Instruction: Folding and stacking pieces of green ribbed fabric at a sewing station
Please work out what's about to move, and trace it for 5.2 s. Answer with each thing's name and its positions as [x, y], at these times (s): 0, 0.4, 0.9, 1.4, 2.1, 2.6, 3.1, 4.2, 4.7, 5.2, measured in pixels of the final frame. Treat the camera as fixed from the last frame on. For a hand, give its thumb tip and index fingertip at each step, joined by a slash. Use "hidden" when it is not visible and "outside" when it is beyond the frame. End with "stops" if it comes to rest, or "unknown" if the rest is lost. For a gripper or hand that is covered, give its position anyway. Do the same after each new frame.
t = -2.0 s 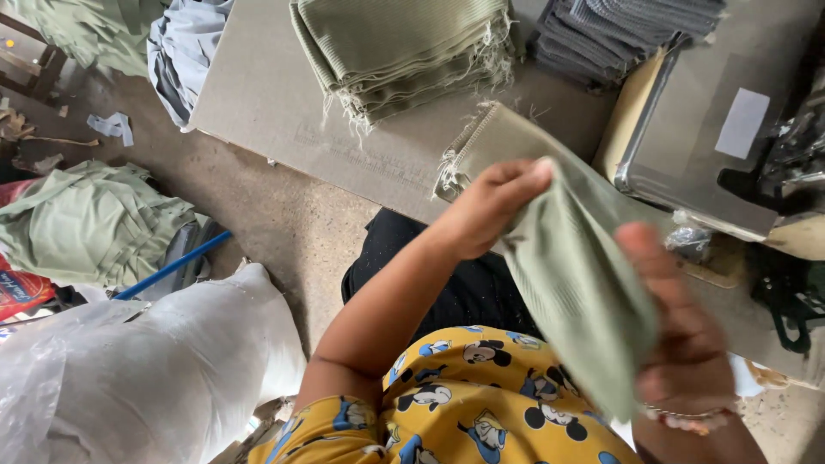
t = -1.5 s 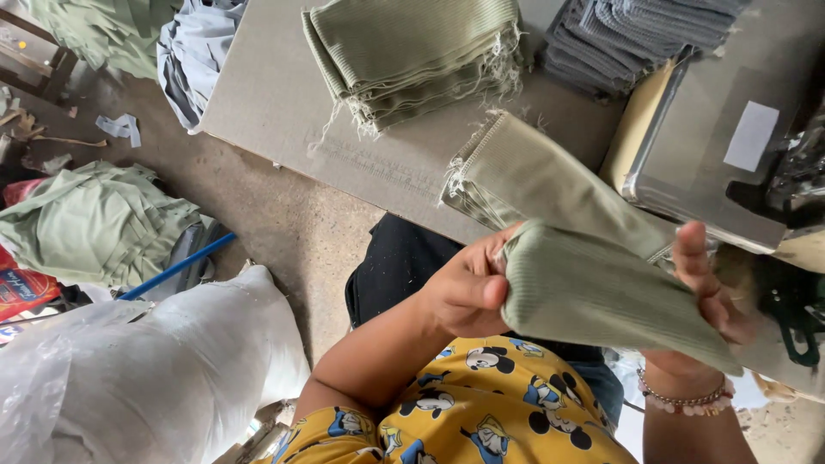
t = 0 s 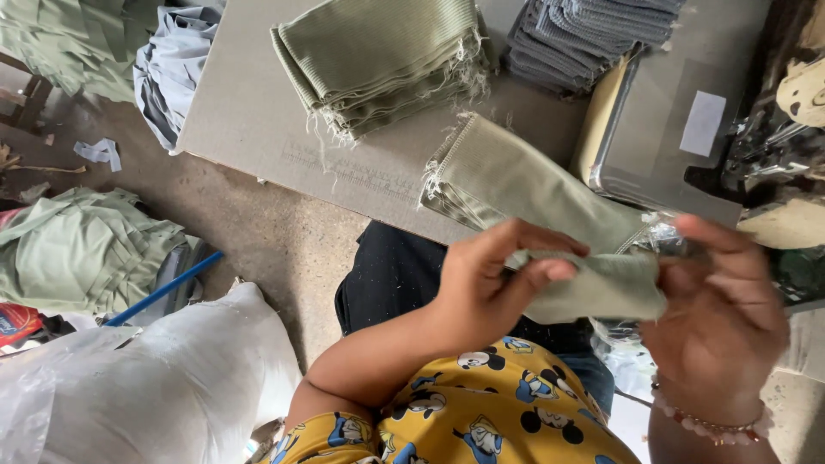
green ribbed fabric piece: [596, 286] [567, 231] [471, 124] [371, 32] [379, 41] stops
green ribbed fabric piece: [535, 193] [535, 193] [535, 193] [535, 193] [539, 210] [544, 205] [557, 277] [606, 287] [640, 302] [622, 308]
left hand: [567, 269]/[569, 252] [528, 284]/[528, 234] [380, 204]/[365, 204] [314, 62]/[296, 17] [525, 204]/[513, 194] [554, 219]/[533, 207] [527, 280]/[530, 277] [465, 269]/[506, 231] [562, 309]/[608, 253] [498, 330]/[590, 215]
right hand: [682, 281]/[688, 218] [609, 203]/[641, 169] [570, 104]/[548, 83] [455, 6]/[462, 3] [572, 234]/[570, 217] [546, 229]/[570, 205] [599, 220]/[611, 214] [745, 331]/[723, 206] [740, 282]/[737, 263] [715, 291]/[706, 249]

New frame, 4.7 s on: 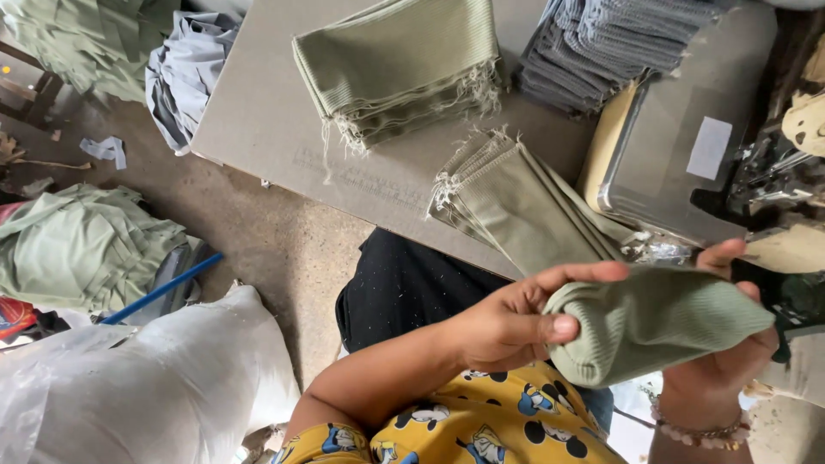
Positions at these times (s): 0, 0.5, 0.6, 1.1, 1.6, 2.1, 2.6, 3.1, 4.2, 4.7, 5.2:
green ribbed fabric piece: [651, 322] [633, 328] [621, 317] [649, 335] [615, 313] [583, 301] [556, 275] [649, 248] [396, 53] stops
green ribbed fabric piece: [539, 217] [539, 217] [539, 217] [539, 217] [539, 217] [539, 217] [539, 217] [539, 217] [539, 217] [557, 228] [551, 227]
left hand: [574, 327]/[619, 272] [512, 346]/[603, 234] [511, 351]/[589, 227] [562, 316]/[568, 247] [583, 313]/[576, 298] [552, 279]/[551, 269] [508, 246]/[513, 237] [515, 274]/[496, 221] [337, 76]/[318, 33] [531, 246]/[518, 228] [558, 264]/[536, 258]
right hand: [749, 305]/[745, 286] [723, 313]/[714, 271] [713, 310]/[713, 290] [741, 338]/[752, 295] [682, 326]/[709, 274] [615, 323]/[633, 291] [630, 291]/[634, 234] [788, 206]/[771, 223] [484, 50]/[462, 7] [559, 278]/[560, 259] [539, 265]/[548, 258]

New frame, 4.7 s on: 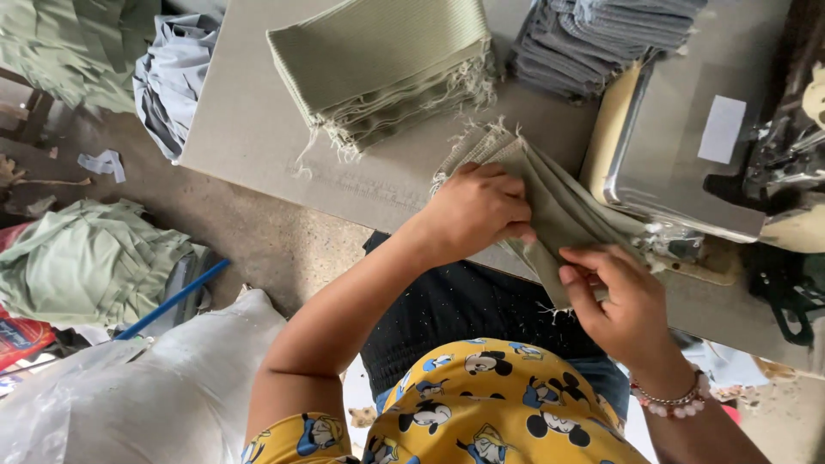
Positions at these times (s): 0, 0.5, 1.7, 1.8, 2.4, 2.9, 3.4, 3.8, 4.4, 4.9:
green ribbed fabric piece: [557, 226] [551, 229] [555, 258] [564, 285] [593, 299] [575, 308] [567, 293] [637, 292] [582, 295] [577, 309]
left hand: [532, 241]/[518, 223] [560, 263]/[537, 257] [508, 265]/[519, 249] [513, 282]/[525, 283] [506, 266]/[515, 286] [479, 324]/[517, 289] [507, 293]/[517, 205] [477, 243]/[486, 245] [576, 305]/[569, 281] [556, 287]/[555, 274]
right hand: [563, 273]/[563, 253] [541, 261]/[550, 253] [605, 234]/[617, 231] [609, 220]/[635, 230] [720, 317]/[687, 293] [670, 292]/[655, 286] [647, 302]/[628, 278] [795, 327]/[802, 230] [614, 299]/[614, 279] [575, 339]/[599, 278]

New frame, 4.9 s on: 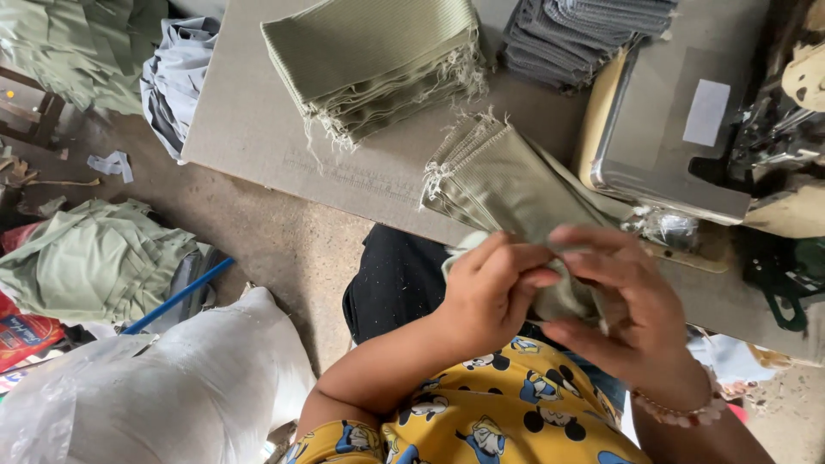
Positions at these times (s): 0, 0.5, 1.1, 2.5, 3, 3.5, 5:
green ribbed fabric piece: [561, 286] [561, 273] [583, 286] [597, 208] [361, 32] stops
green ribbed fabric piece: [528, 193] [528, 193] [528, 193] [528, 193] [528, 193] [518, 195] [564, 262]
left hand: [543, 269]/[542, 256] [518, 246]/[520, 239] [563, 313]/[525, 277] [470, 243]/[474, 205] [276, 70]/[266, 27] [497, 211]/[507, 191] [510, 264]/[515, 263]
right hand: [563, 321]/[586, 259] [546, 297]/[570, 269] [624, 229]/[652, 214] [706, 230]/[708, 205] outside [543, 200]/[538, 175] [562, 325]/[574, 313]

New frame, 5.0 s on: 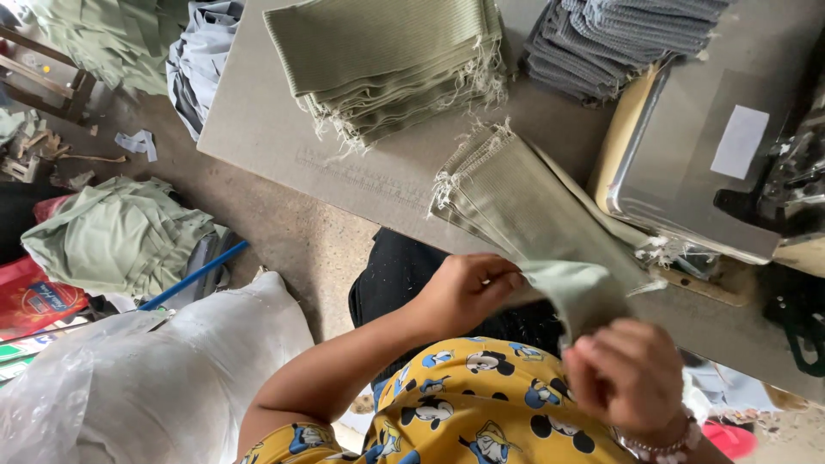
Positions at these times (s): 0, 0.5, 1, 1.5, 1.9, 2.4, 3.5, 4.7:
green ribbed fabric piece: [574, 290] [537, 258] [526, 274] [532, 316] [615, 336] [550, 303] [595, 301] [565, 311]
left hand: [518, 283]/[524, 282] [507, 245]/[505, 255] [477, 266]/[484, 248] [449, 273]/[475, 289] [465, 335]/[481, 354] [462, 308]/[488, 213] [477, 265]/[469, 258] [558, 316]/[551, 289]
right hand: [567, 352]/[581, 342] [576, 293]/[599, 315] [591, 270]/[589, 260] [637, 318]/[634, 292] [752, 324]/[738, 282] [637, 312]/[628, 289] [679, 324]/[707, 259] [599, 336]/[620, 280]

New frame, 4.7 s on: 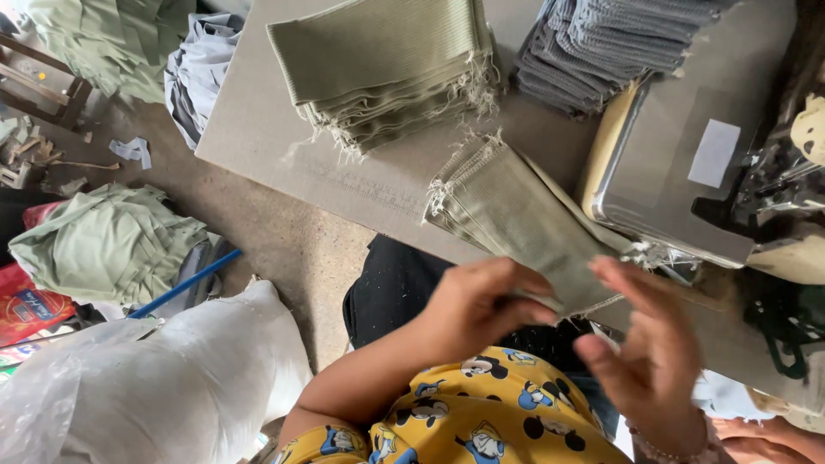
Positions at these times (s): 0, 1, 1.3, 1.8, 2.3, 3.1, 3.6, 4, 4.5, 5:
green ribbed fabric piece: [554, 309] [558, 311] [473, 261] [363, 39] [369, 52] stops
green ribbed fabric piece: [531, 222] [531, 222] [531, 222] [531, 222] [537, 234] [576, 284] [579, 316] [553, 341] [590, 341] [575, 315]
left hand: [547, 315]/[541, 289] [560, 307]/[552, 271] [410, 207]/[403, 205] [299, 44]/[230, 3] [519, 242]/[507, 229] [578, 288]/[561, 280] [522, 316]/[533, 303] [472, 327]/[466, 351] [495, 343]/[491, 349] [475, 288]/[476, 305]
right hand: [587, 334]/[606, 279] [580, 306]/[580, 291] [546, 313]/[549, 297] [455, 1]/outside [557, 277]/[562, 263] [557, 284]/[594, 270] [651, 287]/[654, 249] [614, 329]/[639, 309] [722, 365]/[691, 285] [706, 337]/[674, 288]

